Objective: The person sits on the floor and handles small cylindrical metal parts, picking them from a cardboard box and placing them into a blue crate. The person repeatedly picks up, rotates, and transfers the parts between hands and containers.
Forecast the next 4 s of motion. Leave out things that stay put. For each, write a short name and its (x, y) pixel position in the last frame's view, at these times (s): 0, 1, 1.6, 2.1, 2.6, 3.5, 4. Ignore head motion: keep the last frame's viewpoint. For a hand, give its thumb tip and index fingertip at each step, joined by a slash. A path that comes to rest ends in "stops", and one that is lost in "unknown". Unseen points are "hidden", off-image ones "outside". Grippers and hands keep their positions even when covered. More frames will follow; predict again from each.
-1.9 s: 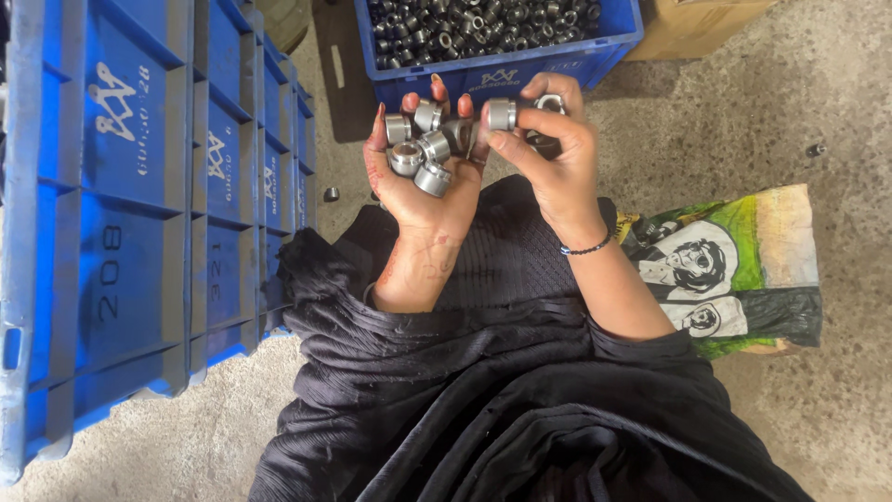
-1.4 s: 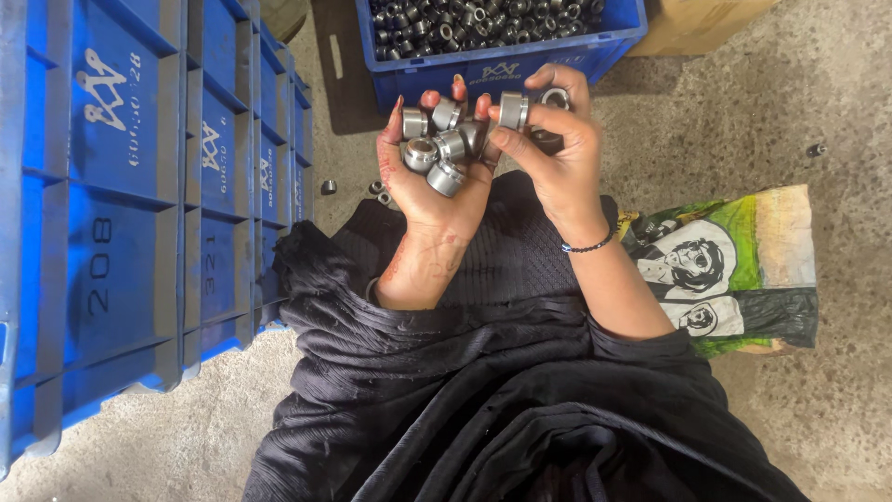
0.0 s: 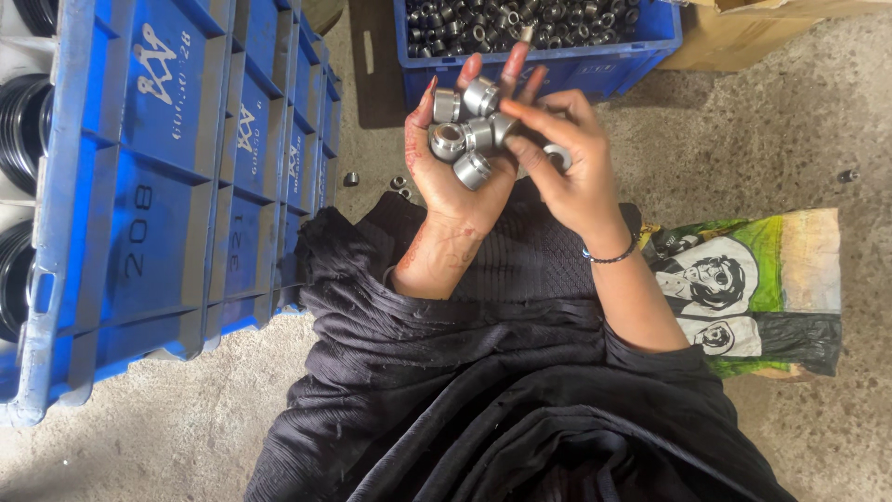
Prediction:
small bunch of steel parts: (556, 156) (557, 172) (580, 154) (580, 149) (575, 149) (568, 152) (577, 144)
steel cylindrical part: (503, 128) (509, 147) (548, 127) (548, 121) (541, 124) (533, 129) (542, 127)
left hand: (426, 94)/(477, 59) (410, 89)/(460, 72) (428, 93)/(470, 87) (435, 91)/(476, 89) (428, 94)/(469, 89) stops
right hand: (512, 146)/(513, 105) (499, 174)/(515, 155) (531, 149)/(536, 128) (533, 140)/(535, 124) (527, 145)/(525, 128) (515, 157)/(522, 131) (525, 153)/(532, 131)

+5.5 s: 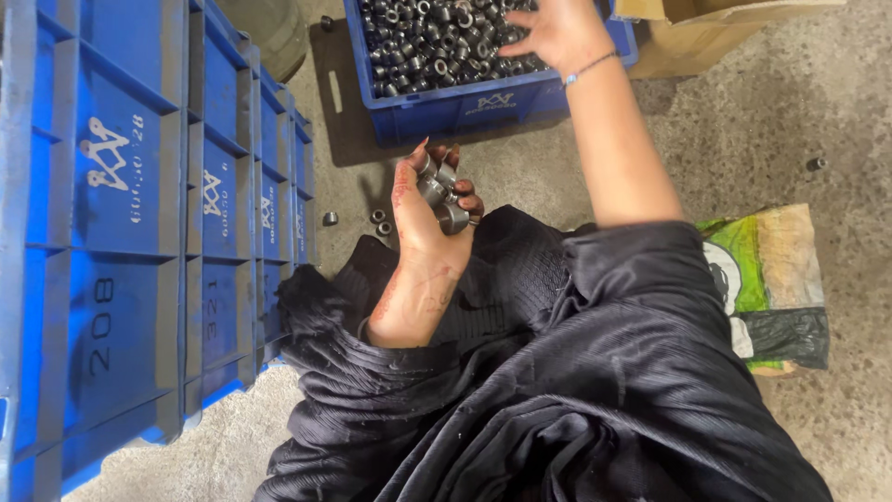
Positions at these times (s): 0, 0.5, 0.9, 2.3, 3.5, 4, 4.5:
handful of steel cylindrical parts: (443, 195) (449, 207) (453, 204) (464, 223) (474, 234) stops
small bunch of steel parts: hidden hidden hidden (524, 171) (568, 158) (566, 155) (551, 174)
steel cylindrical part: hidden hidden hidden (482, 174) (517, 163) (521, 156) (522, 158)
left hand: (417, 152)/(435, 153) (403, 153)/(453, 164) (438, 151)/(464, 160) (452, 146)/(489, 164) (490, 164)/(511, 153) stops
right hand: outside (462, 192)/(456, 171) (473, 189)/(467, 174) (531, 156)/(532, 140) (500, 188)/(514, 167) (507, 182)/(516, 165) (504, 184)/(509, 163)

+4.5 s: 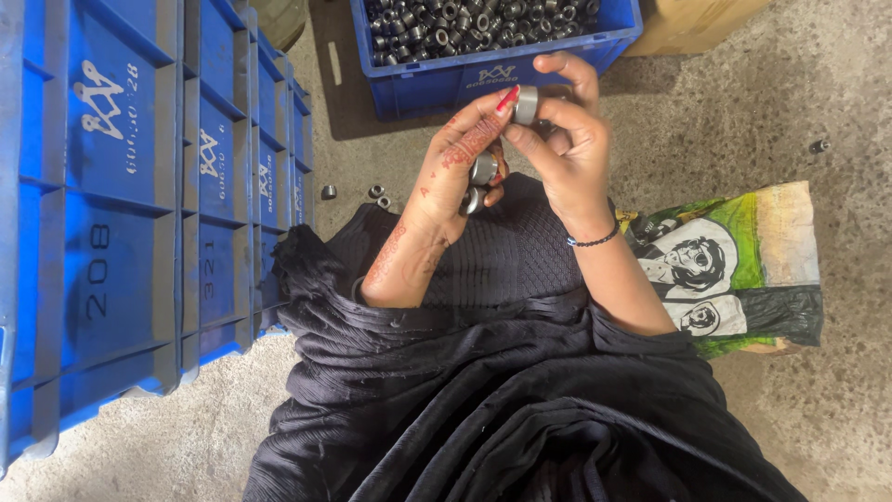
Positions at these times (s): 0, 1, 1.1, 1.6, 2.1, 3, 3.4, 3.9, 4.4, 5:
handful of steel cylindrical parts: (478, 181) (477, 175) (473, 173) (467, 159) (470, 163) (477, 170) (476, 173) (478, 171) (474, 156) (481, 171)
small bunch of steel parts: (555, 123) (554, 125) (560, 125) (534, 147) (538, 143) (547, 136) (545, 140) (558, 137) (562, 134) (573, 136)
steel cylindrical part: (525, 105) (529, 109) (538, 106) (538, 155) hidden hidden hidden hidden hidden hidden
steel cylindrical part: hidden hidden hidden hidden (490, 148) (510, 111) (503, 120) (508, 118) (524, 118) (519, 117)
left hand: (500, 105)/(518, 96) (481, 97)/(512, 87) (465, 93)/(499, 91) (432, 93)/(475, 97) (461, 95)/(462, 96) (488, 104)/(502, 105) (486, 96)/(500, 124) (492, 103)/(495, 128) (513, 123)/(500, 132) (501, 113)/(502, 124)
right hand: (506, 132)/(512, 111) (513, 135)/(516, 116) (526, 121)/(525, 109) (519, 115)/(506, 120) (490, 152)/(488, 148) (497, 138)/(503, 119) (499, 140)/(503, 127) (521, 117)/(517, 116) (529, 111)/(523, 117) (539, 110)/(526, 112)

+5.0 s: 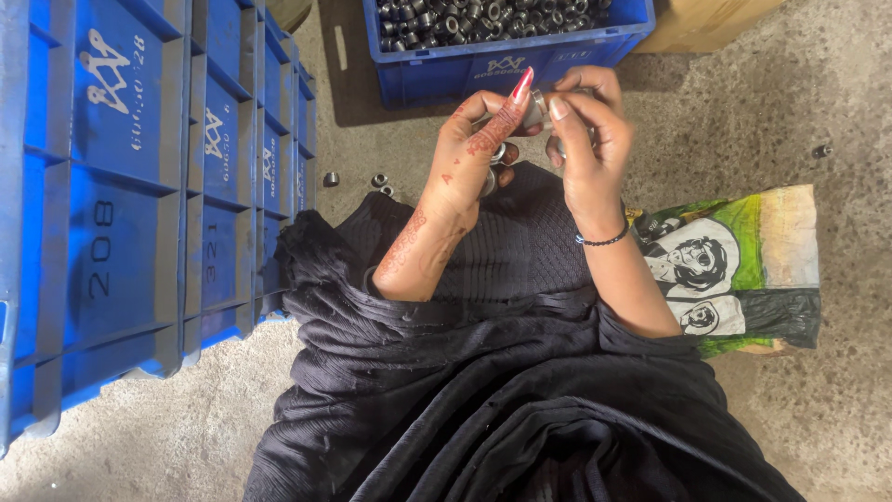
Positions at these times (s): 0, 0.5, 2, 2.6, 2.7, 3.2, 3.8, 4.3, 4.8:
handful of steel cylindrical parts: (492, 165) (493, 163) (490, 146) (493, 144) (494, 148) (490, 157) stops
steel cylindrical part: (534, 110) (534, 110) (588, 101) hidden hidden hidden hidden hidden hidden
steel cylindrical part: hidden hidden hidden (513, 107) (515, 110) (527, 118) (538, 110) stops
left hand: (515, 106)/(515, 117) (520, 103)/(529, 87) (483, 109)/(508, 92) (494, 94)/(518, 71) (498, 96)/(518, 71) (507, 102)/(516, 92) stops
right hand: (555, 105)/(541, 106) (521, 136)/(540, 117) (620, 84)/(601, 91) (588, 96)/(582, 88) (576, 98)/(569, 92) (517, 141)/(529, 124) (521, 138)/(539, 121) stops

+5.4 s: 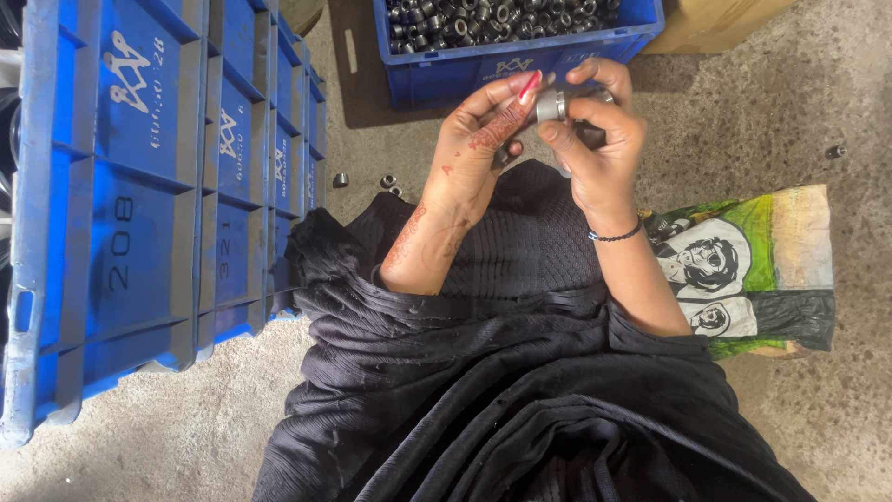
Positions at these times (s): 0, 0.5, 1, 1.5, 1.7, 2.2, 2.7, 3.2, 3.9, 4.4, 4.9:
small bunch of steel parts: (591, 130) (588, 129) (588, 131) (585, 134) (574, 139) (582, 134) (598, 127) (586, 129) (578, 138) stops
steel cylindrical part: (551, 106) (550, 106) (552, 110) (553, 107) (554, 103) (589, 110) (621, 117) hidden hidden hidden hidden
steel cylindrical part: hidden hidden hidden hidden hidden hidden (514, 116) (528, 109) (535, 112) stops
left hand: (520, 106)/(529, 88) (526, 108)/(533, 87) (526, 105)/(530, 83) (525, 107)/(532, 90) (527, 106)/(532, 90) (500, 98)/(519, 101) (497, 95)/(515, 99) (509, 101)/(501, 74) (515, 97)/(522, 68) (519, 105)/(530, 86) (521, 101)/(518, 66)
right hand: (538, 129)/(550, 117) (535, 131)/(546, 118) (532, 137)/(548, 120) (533, 134)/(545, 119) (541, 125)/(546, 112) (607, 82)/(588, 95) (662, 65)/(623, 102) (548, 107)/(549, 81) (526, 132)/(535, 114) stops

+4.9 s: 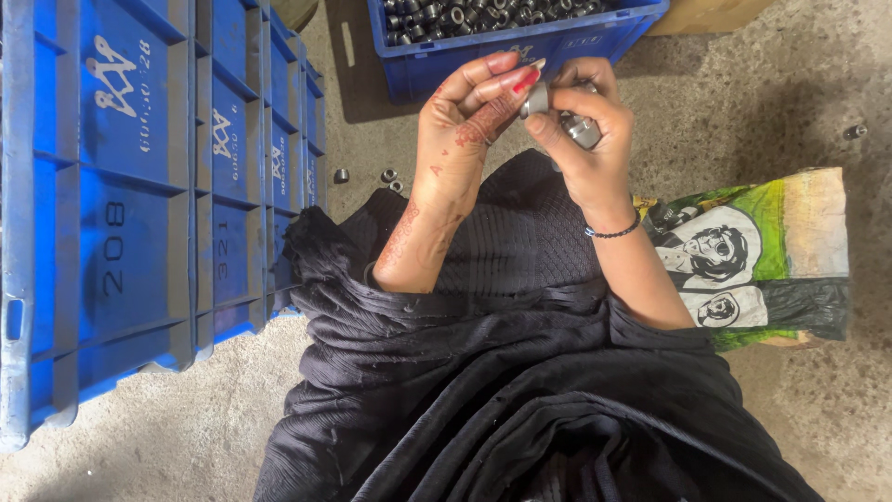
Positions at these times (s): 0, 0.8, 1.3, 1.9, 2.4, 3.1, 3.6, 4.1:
left hand: (516, 93)/(513, 58) (528, 97)/(535, 68) (515, 91)/(527, 74) (513, 89)/(528, 74) (509, 86)/(526, 70) (506, 81)/(519, 64) (515, 87)/(530, 66) (499, 88)/(519, 73)
right hand: (524, 125)/(538, 107) (543, 116)/(548, 104) (524, 130)/(539, 114) (522, 128)/(539, 111) (526, 122)/(536, 106) (520, 133)/(536, 114) (528, 124)/(538, 108) (561, 100)/(562, 95)

